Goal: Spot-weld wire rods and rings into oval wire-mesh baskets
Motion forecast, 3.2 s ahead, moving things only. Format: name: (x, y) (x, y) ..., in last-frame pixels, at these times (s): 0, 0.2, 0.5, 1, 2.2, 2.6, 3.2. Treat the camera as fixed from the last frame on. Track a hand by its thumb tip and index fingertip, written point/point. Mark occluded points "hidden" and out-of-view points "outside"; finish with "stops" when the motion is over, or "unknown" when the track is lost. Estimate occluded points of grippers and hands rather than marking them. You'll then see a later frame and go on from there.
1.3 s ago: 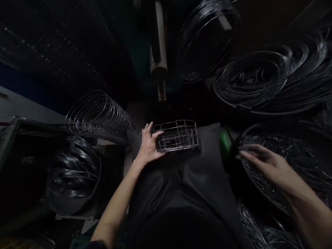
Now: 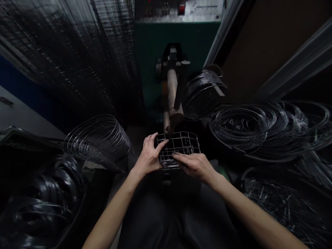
oval wire-mesh basket: (178, 149) (178, 146) (177, 147) (172, 141) (168, 136) (170, 140) (174, 147)
short wire rod: hidden hidden hidden hidden (195, 164) (174, 156) hidden
left hand: (166, 161)/(167, 140) (164, 157)/(167, 136) (164, 156)/(166, 135) (163, 149)/(164, 127) (156, 143)/(138, 123) unknown
right hand: (180, 162)/(171, 156) (178, 157)/(170, 152) (176, 154)/(170, 149) (174, 143)/(169, 139) (201, 162)/(199, 164) (180, 161)/(177, 155) (177, 156)/(169, 150)

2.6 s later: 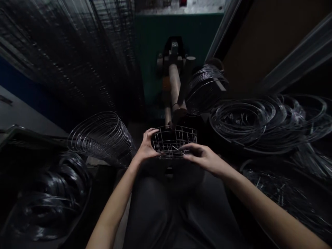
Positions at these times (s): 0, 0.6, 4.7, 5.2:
oval wire-mesh basket: (172, 134) (177, 141) (173, 131) (171, 133)
right hand: (183, 154)/(180, 149) (180, 150)/(171, 144) unknown

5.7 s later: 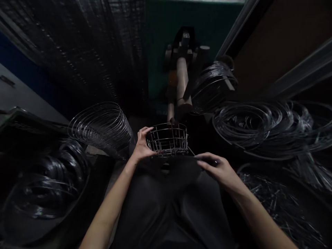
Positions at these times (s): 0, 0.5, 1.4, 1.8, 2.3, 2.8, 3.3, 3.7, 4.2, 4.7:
oval wire-mesh basket: (167, 140) (174, 144) (172, 141) (173, 136) (172, 132) (170, 128) (171, 131) (171, 132) (169, 139) (172, 144)
left hand: (162, 152)/(153, 128) (169, 155)/(168, 135) (169, 148)/(168, 128) (169, 141)/(168, 122) (169, 131)/(167, 114) (162, 143)/(152, 116) (160, 139)/(147, 118) (161, 138)/(148, 119) (161, 150)/(149, 125) (171, 156)/(172, 136)
right hand: (197, 163)/(193, 157) (179, 155)/(173, 149) (178, 144)/(173, 138) (177, 137)/(173, 132) (180, 127)/(180, 127) (216, 125)/(198, 135) (202, 160)/(198, 160) (202, 161)/(197, 160) (199, 168)/(195, 159) (179, 156)/(175, 147)

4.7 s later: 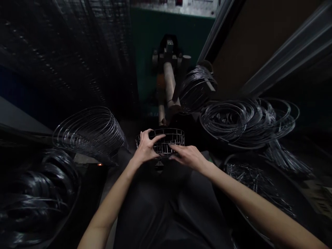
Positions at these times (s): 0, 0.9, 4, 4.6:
left hand: (165, 156)/(164, 136) (161, 148)/(161, 128) (150, 153)/(140, 130) (160, 163)/(159, 145)
right hand: (172, 154)/(168, 146) (170, 143)/(165, 137) (216, 171)/(220, 171) (166, 159)/(164, 160)

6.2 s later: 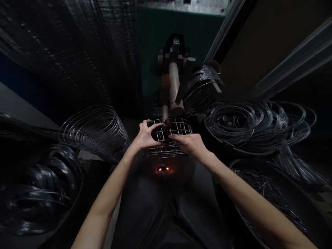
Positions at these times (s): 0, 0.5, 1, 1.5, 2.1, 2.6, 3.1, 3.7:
oval wire-mesh basket: (169, 137) (168, 133) (165, 131) (166, 135) (168, 140) (171, 145) (172, 140) (172, 138)
left hand: (162, 145)/(162, 125) (161, 136)/(161, 119) (153, 139)/(143, 114) unknown
right hand: (175, 140)/(168, 136) (177, 130)/(175, 130) (204, 118)/(190, 128) (172, 150)/(169, 142) (172, 154)/(169, 153) (174, 154)/(168, 145) (174, 149)/(169, 142) (174, 146)/(168, 139)

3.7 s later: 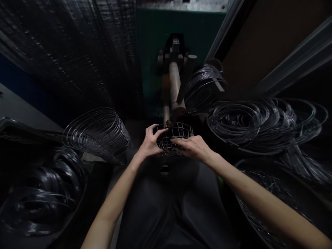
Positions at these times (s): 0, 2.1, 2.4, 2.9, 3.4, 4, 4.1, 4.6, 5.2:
oval wire-mesh basket: (174, 139) (162, 126) (164, 130) (166, 137) (169, 146) (175, 148) (174, 148) (172, 145) (171, 139)
left hand: (168, 151)/(167, 130) (152, 150)/(142, 135) unknown
right hand: (176, 147)/(170, 140) (252, 206)/(250, 200) (267, 196)/(264, 193) (256, 193)/(251, 187) (227, 181)/(227, 179) (176, 158)/(174, 151) (175, 158)/(171, 153) (177, 155)/(170, 150) (174, 146)/(170, 141)

